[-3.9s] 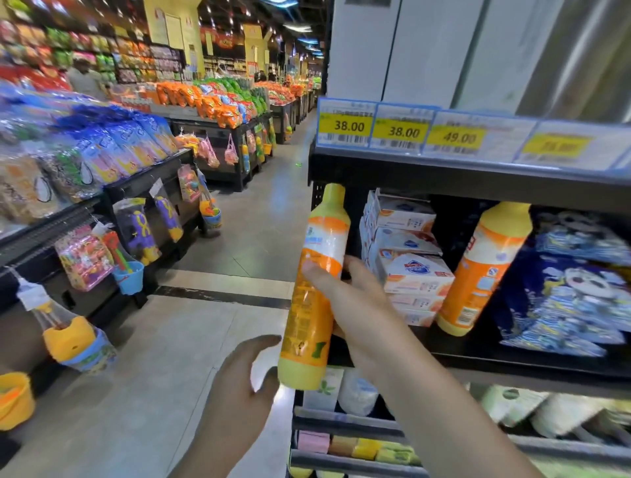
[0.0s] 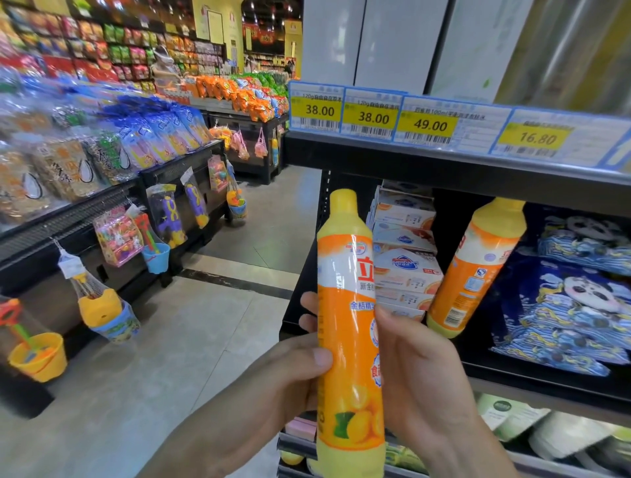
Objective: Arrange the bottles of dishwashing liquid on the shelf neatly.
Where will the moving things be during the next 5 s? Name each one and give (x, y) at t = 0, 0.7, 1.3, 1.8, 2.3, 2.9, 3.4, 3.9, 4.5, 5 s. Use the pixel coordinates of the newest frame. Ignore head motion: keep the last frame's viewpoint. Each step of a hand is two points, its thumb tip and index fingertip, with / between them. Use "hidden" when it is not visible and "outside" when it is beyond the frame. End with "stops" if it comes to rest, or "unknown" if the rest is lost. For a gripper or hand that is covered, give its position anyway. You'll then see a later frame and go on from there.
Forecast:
yellow and orange dishwashing liquid bottle: (349, 340) (331, 334) (304, 289) (298, 264) (302, 228) (310, 194) (318, 193) stops
yellow and orange dishwashing liquid bottle: (475, 268) (475, 268) (475, 268) (474, 267) (411, 290) (320, 222) (331, 205) (330, 207) (334, 204) (334, 198)
left hand: (346, 370)/(358, 343) (350, 353)/(341, 320) (320, 311)/(308, 277) (311, 268)/(306, 250) (313, 228)/(308, 223) (320, 215)/(318, 199) (329, 210)/(327, 189) (326, 210)/(331, 205) (333, 211)/(335, 194) (333, 206)/(334, 188)
right hand: (368, 308)/(329, 293) (316, 311)/(360, 252) (449, 275)/(523, 252) (452, 265)/(488, 250) (397, 258)/(409, 253) (305, 217)/(335, 205) (319, 205)/(351, 191) (315, 208)/(350, 197) (321, 205)/(356, 193) (321, 201)/(353, 188)

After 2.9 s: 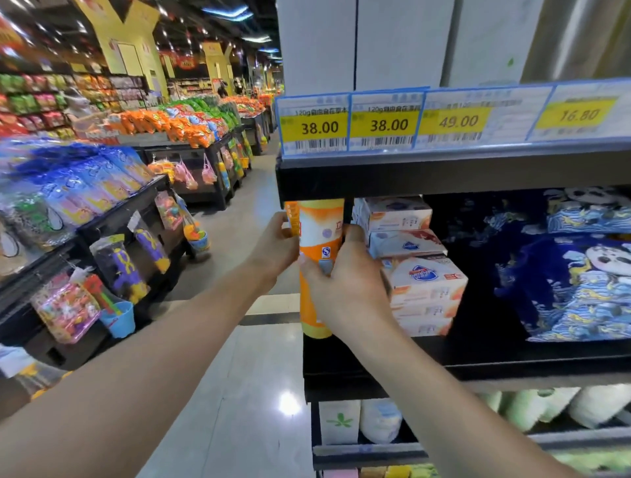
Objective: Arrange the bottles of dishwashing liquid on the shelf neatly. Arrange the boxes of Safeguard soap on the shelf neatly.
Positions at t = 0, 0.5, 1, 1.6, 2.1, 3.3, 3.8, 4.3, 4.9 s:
yellow and orange dishwashing liquid bottle: (293, 219) (299, 215) (298, 212) (302, 210) (300, 210) hidden hidden hidden hidden
yellow and orange dishwashing liquid bottle: (320, 251) (321, 227) (321, 229) (324, 225) (319, 218) (320, 226) stops
white and orange Safeguard soap box: (424, 279) (424, 279) (424, 279) (424, 279) (424, 279) (424, 279) (424, 279) (427, 279) (445, 350)
left hand: (310, 239)/(303, 222) (315, 231)/(307, 208) (313, 232)/(316, 224) (320, 231)/(317, 212) (317, 224)/(312, 205) (279, 313)/(287, 287) (400, 391)/(371, 337) (416, 388)/(374, 339) (445, 365)/(409, 335)
right hand: (303, 250)/(331, 228) (308, 230)/(339, 207) (306, 235)/(340, 214) (311, 229)/(345, 208) (308, 224)/(338, 203) (312, 291)/(333, 240) (455, 318)/(453, 260) (444, 309)/(431, 269) (503, 414)/(534, 296)

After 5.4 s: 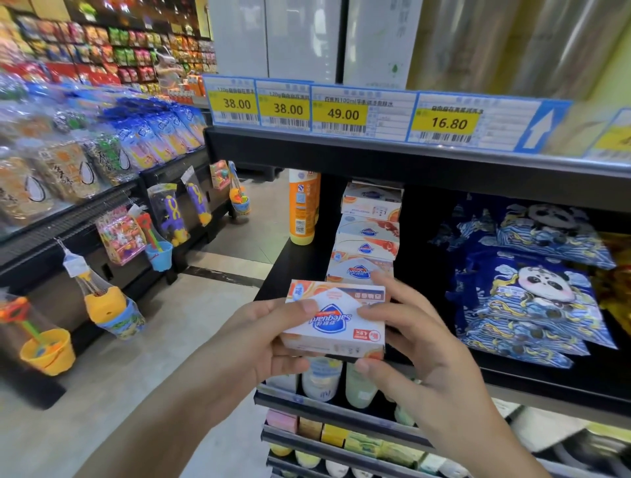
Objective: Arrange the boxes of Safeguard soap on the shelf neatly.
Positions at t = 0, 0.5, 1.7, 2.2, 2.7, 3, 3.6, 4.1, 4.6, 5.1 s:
white and orange Safeguard soap box: (334, 318) (347, 316) (327, 324) (333, 325) (343, 335) (340, 335) (284, 270) (290, 250) stops
left hand: (318, 314)/(323, 315) (286, 338)/(297, 264) (303, 312)/(309, 315) (272, 288)/(294, 283) (315, 373)/(316, 283) (319, 364)/(311, 283) (273, 281)/(262, 241) (281, 262)/(270, 231) (283, 264)/(264, 225) (303, 318)/(301, 285)
right hand: (358, 365)/(357, 320) (364, 351)/(371, 304) (353, 375)/(346, 317) (359, 362)/(363, 310) (376, 327)/(355, 319) (372, 316)/(346, 331) (384, 324)/(394, 300) (387, 329)/(390, 312) (375, 320)/(397, 274) (370, 304)/(371, 267)

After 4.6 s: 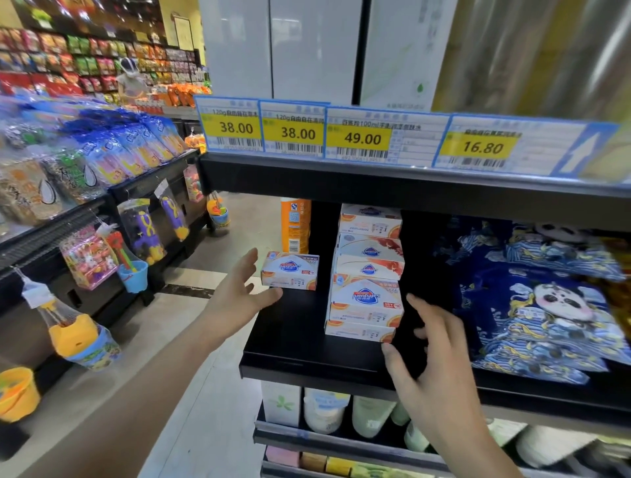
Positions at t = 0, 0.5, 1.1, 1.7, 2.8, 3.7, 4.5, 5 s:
white and orange Safeguard soap box: (366, 301) (366, 303) (361, 344) (369, 364) (356, 374) (370, 380) (361, 393) (290, 321)
left hand: (280, 290)/(256, 248) (309, 353)/(303, 314) (345, 381)/(330, 306) (339, 412)/(332, 306) (332, 376)/(329, 336) (291, 386)/(308, 313) (328, 402)/(334, 337) (275, 338)/(265, 285)
right hand: (387, 349)/(407, 298) (379, 330)/(378, 291) (372, 378)/(372, 333) (394, 408)/(400, 323) (382, 414)/(397, 322) (390, 367)/(379, 344) (400, 333)/(357, 357) (407, 350)/(401, 357)

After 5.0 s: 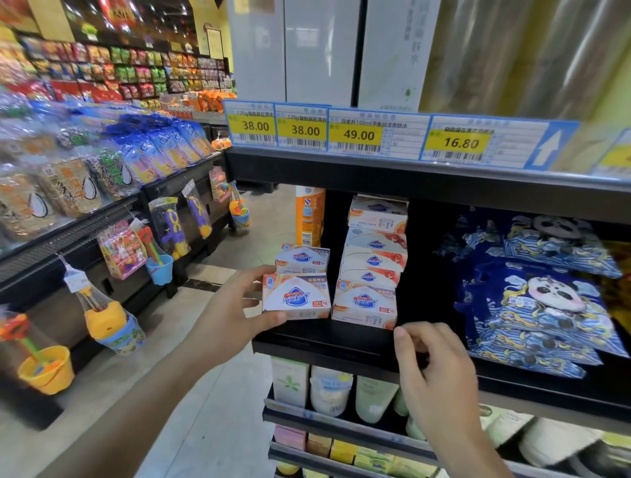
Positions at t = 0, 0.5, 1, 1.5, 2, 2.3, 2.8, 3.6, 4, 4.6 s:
white and orange Safeguard soap box: (296, 296) (295, 279) stops
white and orange Safeguard soap box: (365, 306) (365, 306) (365, 306) (364, 314) (360, 329) (364, 333) (355, 329) (353, 324) (339, 319) (339, 329)
left hand: (285, 317)/(277, 269) (285, 294)/(280, 263) (282, 292)/(266, 258) (315, 356)/(318, 316) (330, 362)/(325, 288) (330, 359)/(332, 291) (324, 359)/(328, 281) (325, 343)/(329, 306) (319, 327)/(320, 299) (318, 308)/(321, 296)
right hand: (404, 333)/(398, 340) (396, 336)/(392, 342) (386, 339)/(395, 318) (371, 338)/(375, 301) (376, 357)/(387, 335) (383, 359)/(396, 340) (373, 365)/(394, 334) (390, 350)/(395, 305) (387, 356)/(412, 322) (352, 382)/(359, 322)

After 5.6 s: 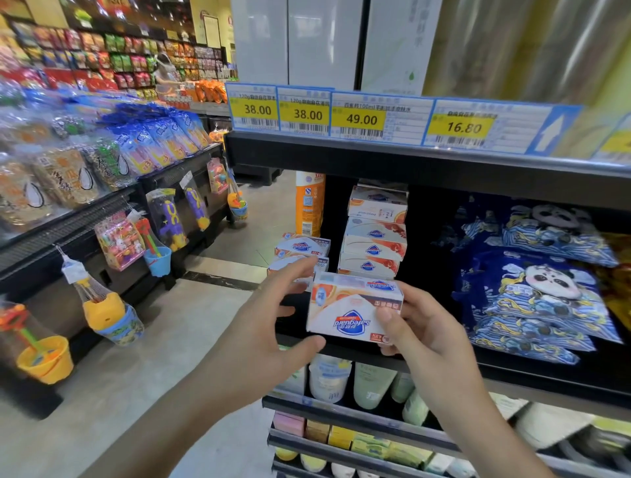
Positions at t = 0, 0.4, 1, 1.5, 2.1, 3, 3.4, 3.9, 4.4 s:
white and orange Safeguard soap box: (354, 309) (344, 310) (299, 255) (301, 237) stops
white and red Safeguard soap box: (376, 234) (376, 234) (376, 234) (376, 234) (376, 234) (369, 249) (352, 298) (355, 310) (355, 307)
left hand: (319, 339)/(317, 263) (321, 336)/(311, 272) (289, 266)/(276, 233) (289, 248)/(286, 220) (277, 242)/(266, 217) (324, 315)/(321, 296) (331, 291)/(332, 280) (332, 306)/(335, 290) (289, 334)/(312, 275)
right hand: (384, 314)/(380, 285) (382, 298)/(370, 290) (357, 322)/(356, 325) (357, 322)/(357, 323) (354, 321)/(356, 319) (380, 277)/(375, 241) (367, 328)/(370, 289) (388, 334)/(387, 310) (382, 333)/(384, 294)

